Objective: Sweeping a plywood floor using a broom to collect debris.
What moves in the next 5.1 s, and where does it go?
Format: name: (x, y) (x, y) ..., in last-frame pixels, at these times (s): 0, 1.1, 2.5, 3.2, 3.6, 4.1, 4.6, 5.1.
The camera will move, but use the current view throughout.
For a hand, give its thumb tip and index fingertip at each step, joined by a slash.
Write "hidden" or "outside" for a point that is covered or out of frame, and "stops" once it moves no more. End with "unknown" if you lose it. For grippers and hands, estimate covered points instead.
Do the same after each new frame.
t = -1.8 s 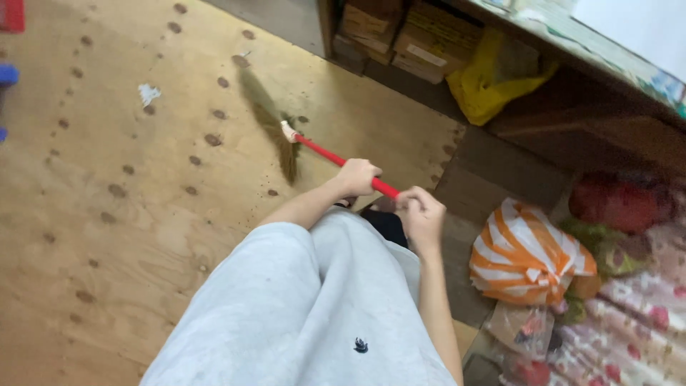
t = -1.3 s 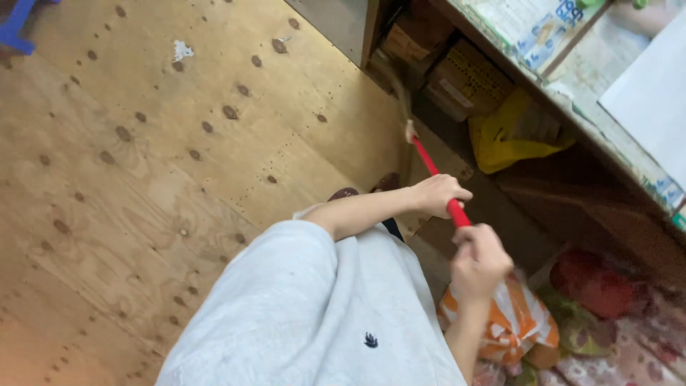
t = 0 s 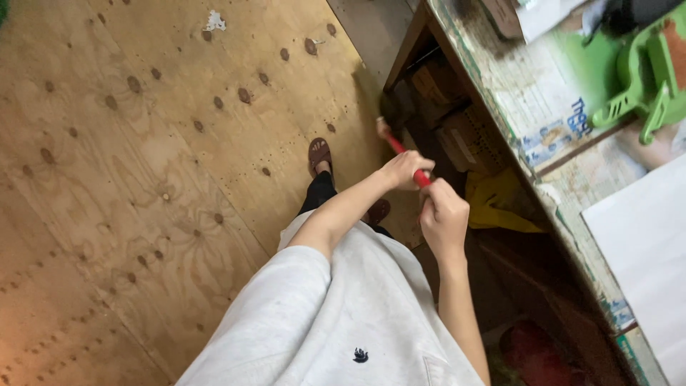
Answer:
grass broom with red handle: (391, 140) outside outside outside outside outside outside outside
left hand: (425, 176)/(423, 175) (361, 64)/(360, 64) outside outside outside outside outside outside
right hand: (433, 190)/(420, 203) (335, 51)/(319, 56) (292, 14)/(291, 1) outside outside outside outside outside

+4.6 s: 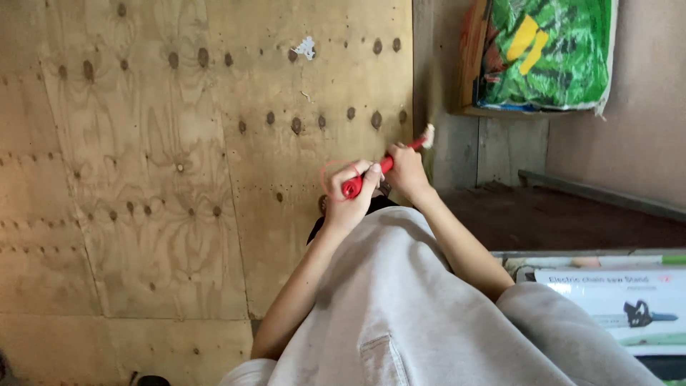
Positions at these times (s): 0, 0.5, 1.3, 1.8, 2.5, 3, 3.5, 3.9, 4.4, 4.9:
grass broom with red handle: (418, 143) (349, 121) (445, 137) (357, 22) outside outside outside outside outside outside
left hand: (378, 167)/(376, 184) (358, 169)/(354, 179) (409, 172)/(405, 175) (373, 61)/(368, 70) outside outside outside outside outside outside
right hand: (386, 165)/(387, 162) (340, 145)/(337, 143) (403, 169)/(408, 160) (349, 74)/(349, 70) (363, 31)/(367, 26) outside outside outside outside outside

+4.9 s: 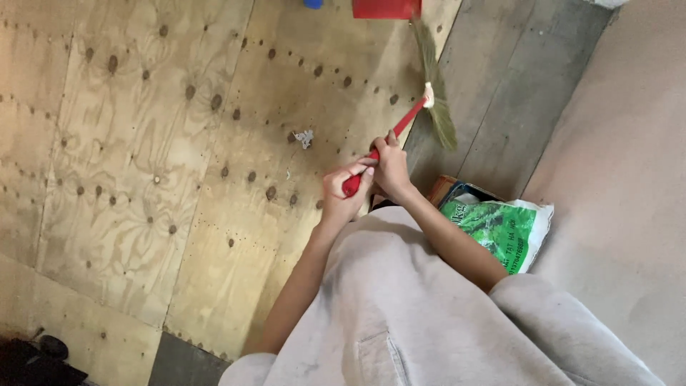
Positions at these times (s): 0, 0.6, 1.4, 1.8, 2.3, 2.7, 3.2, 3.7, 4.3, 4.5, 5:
grass broom with red handle: (413, 113) (300, 155) (279, 183) (205, 226) (176, 345) (238, 332) (232, 348) (245, 251) (222, 189) (234, 195) (308, 101)
left hand: (374, 168)/(375, 172) (307, 194)/(307, 197) (267, 224)/(272, 226) (184, 311)/(197, 312) (209, 344)/(216, 355) (289, 314)/(291, 317) (277, 304)/(275, 312) (294, 215)/(288, 209) (303, 166)/(299, 165) (295, 180)/(294, 175) (372, 114)/(374, 108)
right hand: (362, 162)/(373, 151) (306, 184)/(304, 177) (293, 210)/(288, 199) (243, 267)/(225, 263) (163, 368)/(154, 362) (221, 357)/(213, 351) (214, 364)/(219, 368) (256, 226)/(261, 236) (244, 147)/(273, 163) (282, 152)/(285, 159) (359, 79)/(356, 103)

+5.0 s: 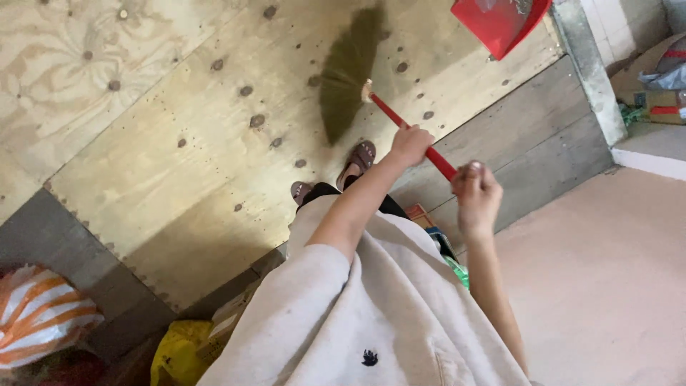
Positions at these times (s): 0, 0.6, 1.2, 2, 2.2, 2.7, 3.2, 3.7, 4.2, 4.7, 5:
grass broom with red handle: (388, 112) (303, 156) (410, 103) (348, 83) (390, 94) outside outside outside outside (355, 11) (377, 37)
left hand: (424, 152)/(429, 148) (347, 176)/(348, 170) (436, 149)/(437, 148) (384, 123)/(380, 115) (414, 144)/(422, 133) (390, 37)/(396, 36) outside (372, 78)/(373, 89) (348, 25)/(342, 17) (346, 105)/(340, 105) (367, 156)/(363, 158)
right hand: (475, 163)/(455, 180) (386, 173)/(381, 185) (498, 182)/(486, 202) (404, 124)/(397, 121) (457, 138)/(442, 149) outside/(400, 48) outside (397, 6)/(373, 20) (374, 6)/(357, 2) (365, 100)/(345, 98) (409, 181)/(374, 169)

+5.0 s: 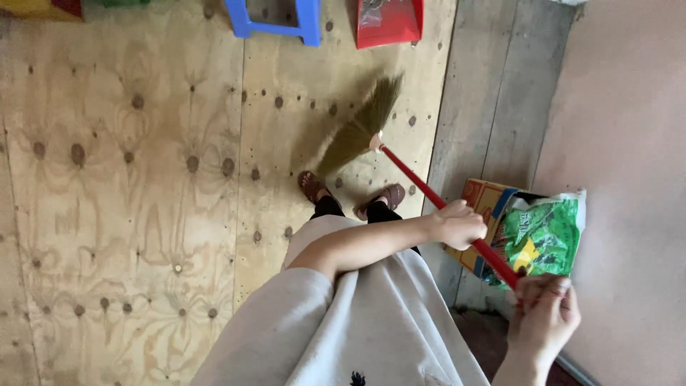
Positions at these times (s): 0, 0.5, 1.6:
grass broom with red handle: (407, 173) (429, 152) (461, 179)
left hand: (468, 237)/(467, 241) (437, 194)/(436, 193) (474, 227)/(471, 228)
right hand: (562, 273)/(533, 284) (500, 222)/(486, 222) (572, 265)/(555, 271)

